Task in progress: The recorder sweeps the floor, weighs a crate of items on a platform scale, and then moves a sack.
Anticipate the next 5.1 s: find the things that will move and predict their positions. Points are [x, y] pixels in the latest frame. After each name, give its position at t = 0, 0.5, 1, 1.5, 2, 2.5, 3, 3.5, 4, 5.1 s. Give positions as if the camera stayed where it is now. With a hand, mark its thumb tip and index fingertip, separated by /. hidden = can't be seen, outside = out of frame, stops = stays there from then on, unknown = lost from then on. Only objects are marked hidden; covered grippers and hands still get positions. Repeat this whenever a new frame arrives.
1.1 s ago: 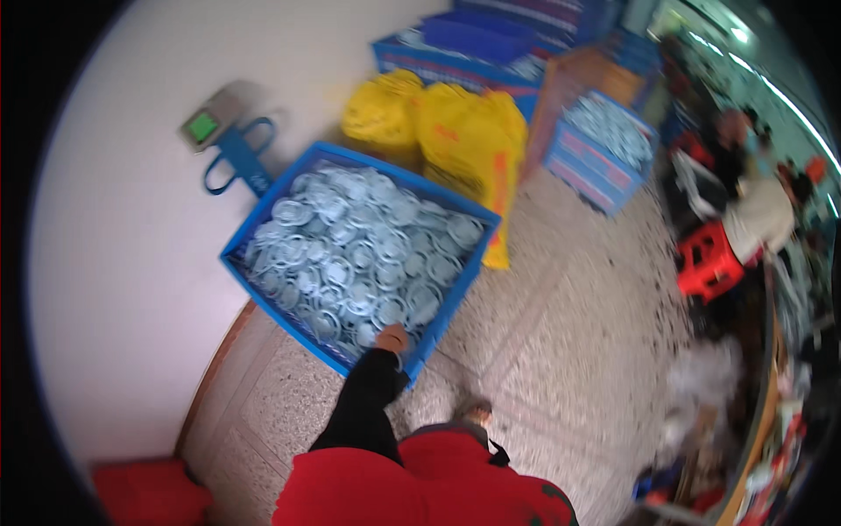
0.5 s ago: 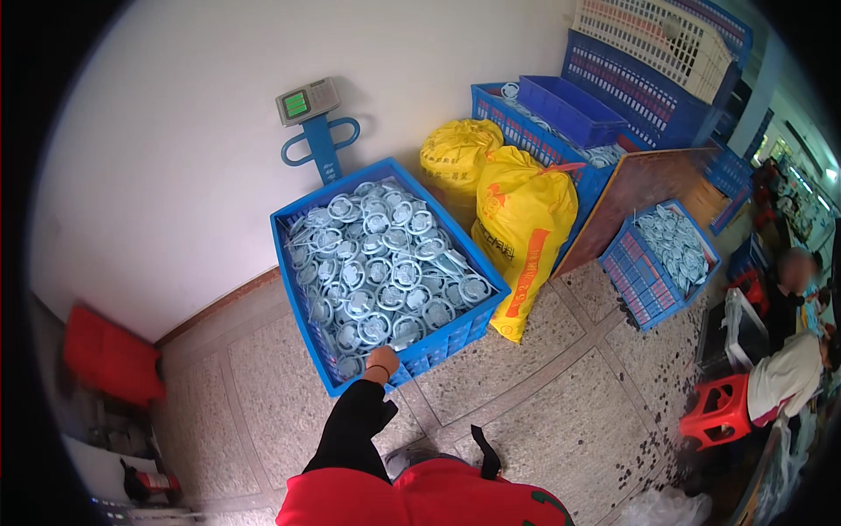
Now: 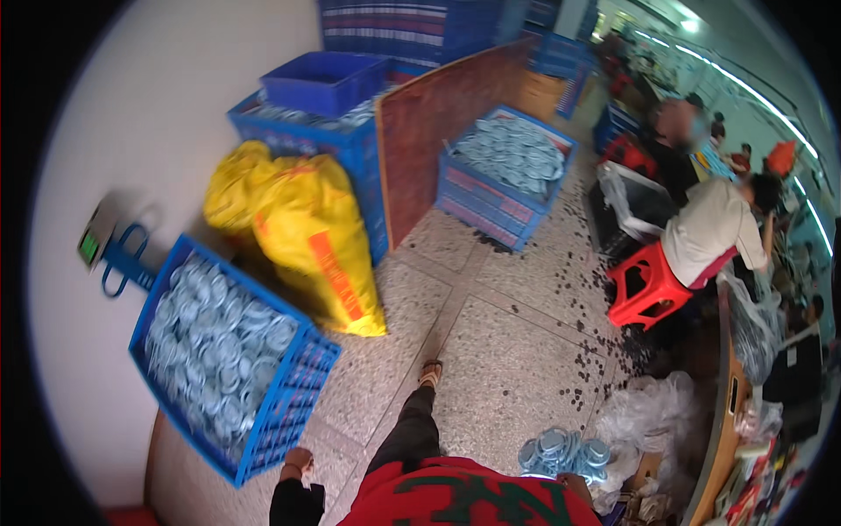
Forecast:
bunch of light blue plastic rings: [564, 456] [590, 382] [635, 295] [619, 169] [617, 128] [648, 101] hidden hidden hidden hidden
left hand: [310, 462]/[308, 465] [381, 279]/[378, 283] [477, 236]/[475, 241] [502, 210]/[499, 213] [528, 172]/[524, 174] [560, 139]/[557, 141] [578, 142]/[577, 143] [602, 226]/[598, 231] [642, 273]/[639, 278] [548, 455]/[545, 456]
right hand: [557, 482]/[559, 482] [588, 406]/[586, 412] [636, 307]/[634, 310] [629, 177]/[631, 179] [626, 130]/[627, 134] [650, 101]/[652, 105] [614, 162]/[614, 165] [601, 161]/[601, 161] [544, 167]/[541, 168] [370, 212]/[366, 204]

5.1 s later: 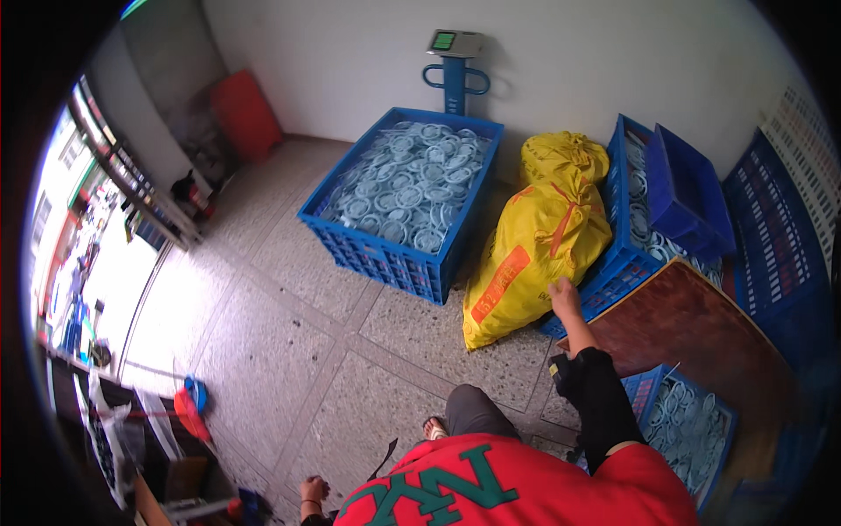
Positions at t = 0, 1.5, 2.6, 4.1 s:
yellow sack with red tie: [532, 252] [517, 361] [445, 511] outside
left hand: [319, 477]/[320, 475] [326, 299]/[328, 296] [449, 330]/[451, 329] [632, 392]/[631, 386]
right hand: [549, 285]/[559, 278] [556, 418]/[566, 412] [382, 504]/[396, 518] outside

